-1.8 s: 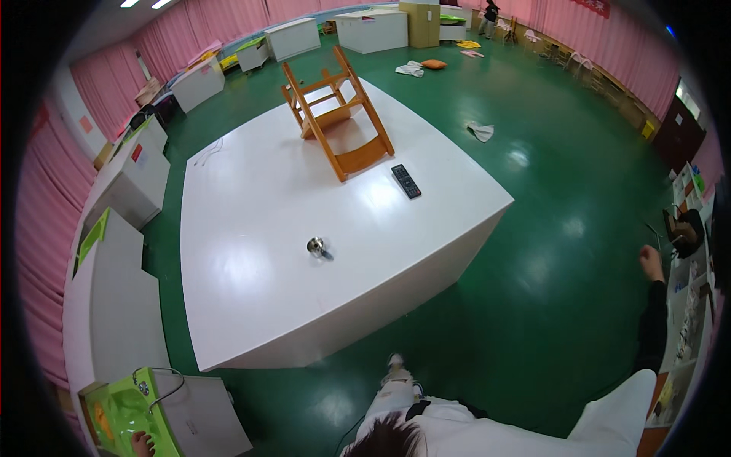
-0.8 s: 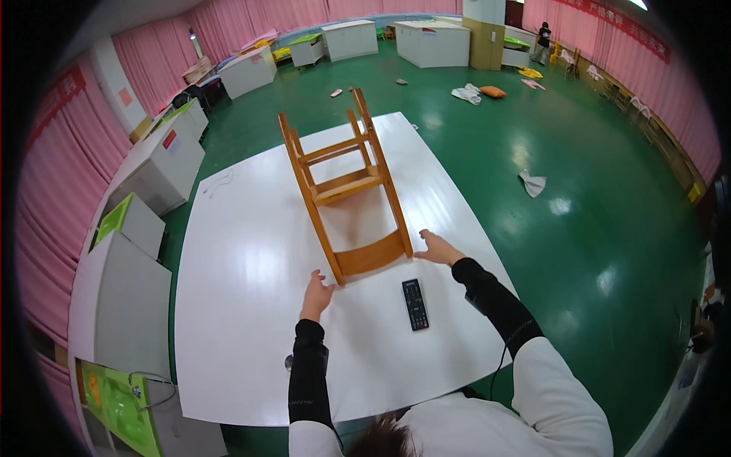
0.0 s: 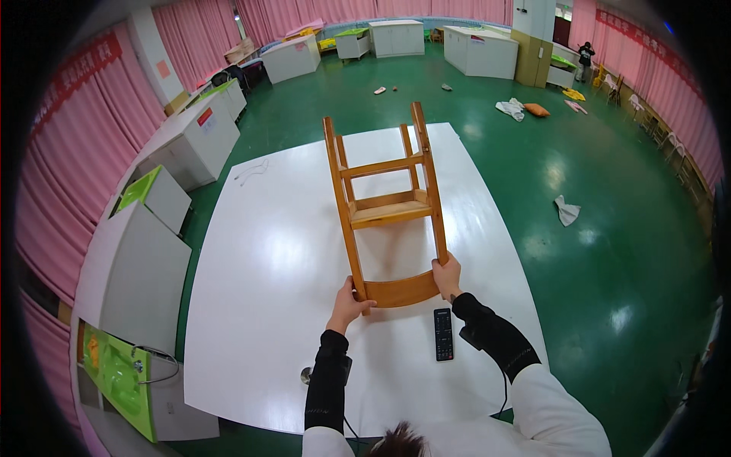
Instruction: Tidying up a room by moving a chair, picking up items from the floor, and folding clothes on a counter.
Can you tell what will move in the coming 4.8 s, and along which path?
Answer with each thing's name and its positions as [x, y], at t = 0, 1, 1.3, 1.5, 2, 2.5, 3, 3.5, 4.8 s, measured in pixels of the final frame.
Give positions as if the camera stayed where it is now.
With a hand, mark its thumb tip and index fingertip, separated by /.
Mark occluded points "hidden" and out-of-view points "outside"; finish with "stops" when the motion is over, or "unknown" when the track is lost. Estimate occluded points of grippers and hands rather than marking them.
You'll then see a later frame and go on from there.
small wooden chair: [388, 210] [169, 329] [123, 375] [112, 369] [116, 311] [161, 270] [199, 220] [225, 168] [275, 121]
left hand: [374, 304]/[359, 282] [218, 431]/[194, 416] [171, 445]/[156, 435] [148, 434]/[136, 425] [129, 366]/[122, 356] [156, 301]/[158, 302] [191, 238]/[192, 245] [215, 183]/[216, 188] [265, 134]/[263, 139]
right hand: [437, 261]/[438, 259] [241, 369]/[244, 363] [173, 395]/[174, 389] [154, 388]/[156, 383] [143, 334]/[146, 332] [181, 292]/[185, 293] [212, 234]/[216, 237] [236, 179]/[241, 182] [283, 136]/[286, 139]

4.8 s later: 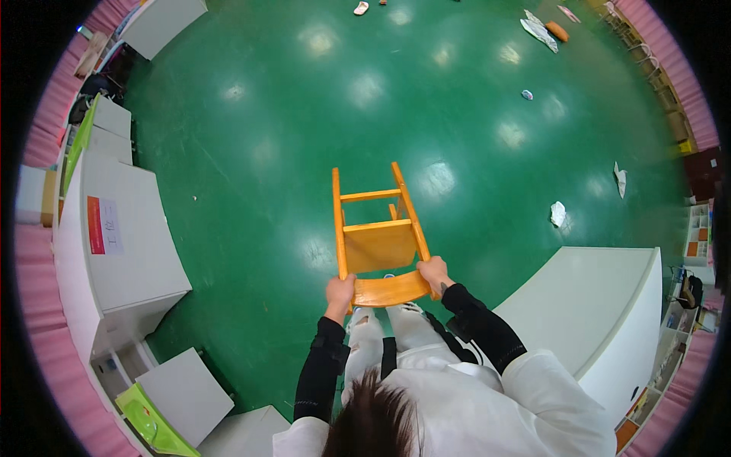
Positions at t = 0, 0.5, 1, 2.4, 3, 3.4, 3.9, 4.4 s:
small wooden chair: [378, 240] [405, 159] [420, 67] outside outside outside outside outside
left hand: [352, 275]/[347, 282] [378, 181]/[370, 190] [397, 80]/[390, 89] outside outside outside outside outside
right hand: [419, 264]/[427, 266] [441, 187]/[446, 192] [452, 86]/[456, 94] outside outside outside outside outside

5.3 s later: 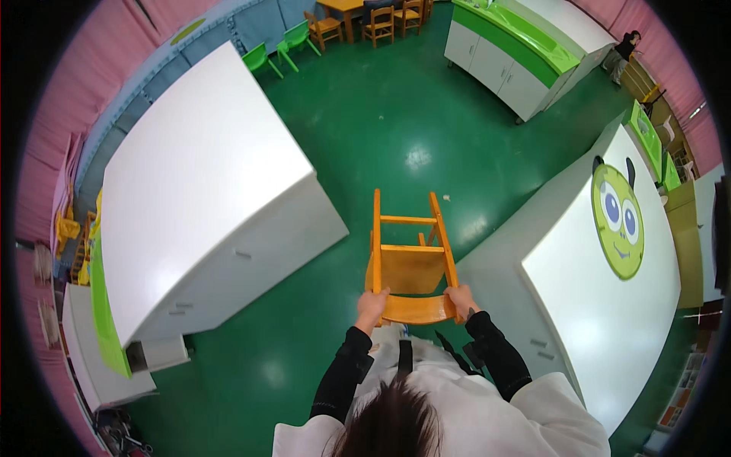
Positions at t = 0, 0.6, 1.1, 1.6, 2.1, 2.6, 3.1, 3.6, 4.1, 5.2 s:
small wooden chair: [410, 263] [415, 134] [405, 76] [391, 40] [372, 22] [350, 13] [338, 9] [336, 20] [334, 22] [334, 15]
right hand: [446, 290]/[449, 293] [446, 155]/[449, 162] [432, 87]/[435, 93] [414, 42]/[418, 47] [392, 20]/[396, 24] outside/[364, 2] [346, 4]/[343, 5] [337, 21]/[334, 20] [340, 26]/[334, 26] [343, 15]/[344, 15]

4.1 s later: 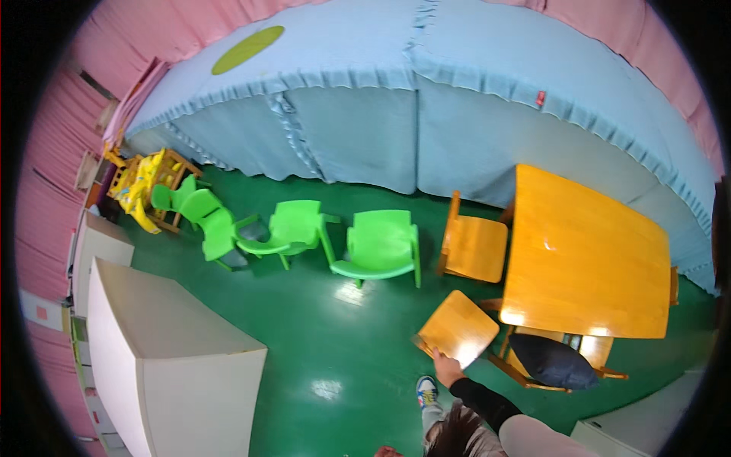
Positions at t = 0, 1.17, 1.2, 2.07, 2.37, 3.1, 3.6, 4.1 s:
small wooden chair: [456, 331] [430, 382] [430, 382] hidden hidden hidden hidden hidden
left hand: [393, 453]/[390, 446] outside outside outside outside outside outside outside
right hand: [440, 367]/[438, 348] [435, 408]/[441, 407] [429, 412]/[436, 411] outside outside outside outside [155, 453]/[156, 452]

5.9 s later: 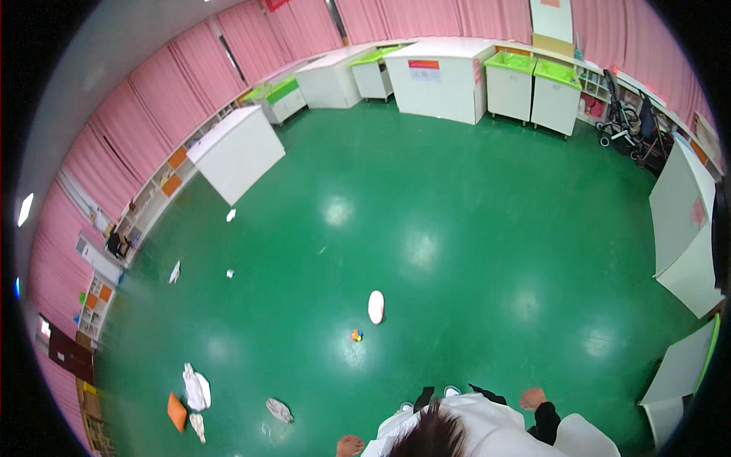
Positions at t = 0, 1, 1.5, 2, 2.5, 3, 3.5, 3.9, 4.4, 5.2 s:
left hand: [356, 439]/[357, 438] [383, 446]/[388, 447] [380, 433]/[382, 434] [388, 455]/[392, 455] [367, 454]/[371, 455] outside outside [309, 420]/[317, 420] [279, 382]/[282, 383] [278, 351]/[279, 352]
right hand: [522, 399]/[523, 400] [517, 408]/[519, 406] [533, 381]/[531, 386] [522, 398]/[521, 400] [506, 381]/[505, 381] [463, 380]/[463, 381] [446, 367]/[447, 369] [452, 334]/[451, 334] [414, 342]/[415, 344] [376, 332]/[377, 333]

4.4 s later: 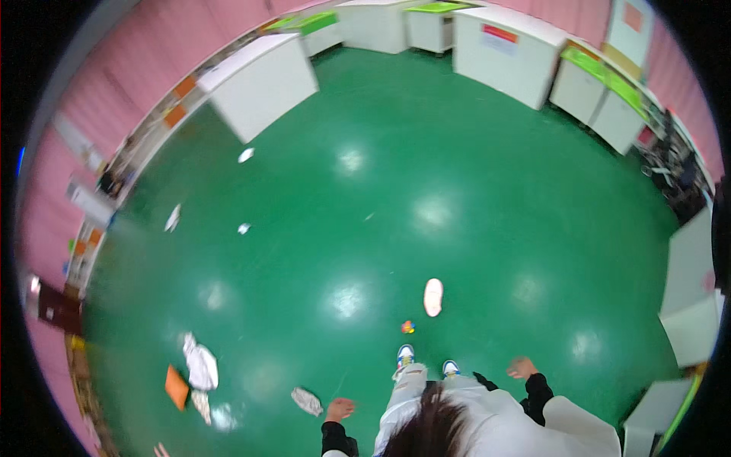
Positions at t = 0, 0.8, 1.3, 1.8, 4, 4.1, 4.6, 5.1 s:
pink slipper: [433, 297] [433, 297] [433, 297] [433, 297] [433, 297] [433, 297] [448, 299] [465, 316]
colorful rattle toy: [408, 328] [408, 328] [408, 328] [408, 328] [408, 328] [408, 328] [429, 304] [403, 333]
left hand: [353, 402]/[356, 402] [354, 366]/[355, 367] [363, 332]/[360, 335] [424, 287]/[418, 288] [432, 305]/[432, 303] [433, 305]/[433, 303] [433, 293]/[435, 281] [414, 317]/[410, 311]
right hand: [513, 365]/[511, 367] [489, 359]/[487, 360] [498, 360]/[496, 362] [492, 391]/[486, 394] [461, 318]/[461, 312] [459, 316]/[459, 310] [448, 316]/[448, 311] [469, 324]/[469, 324]

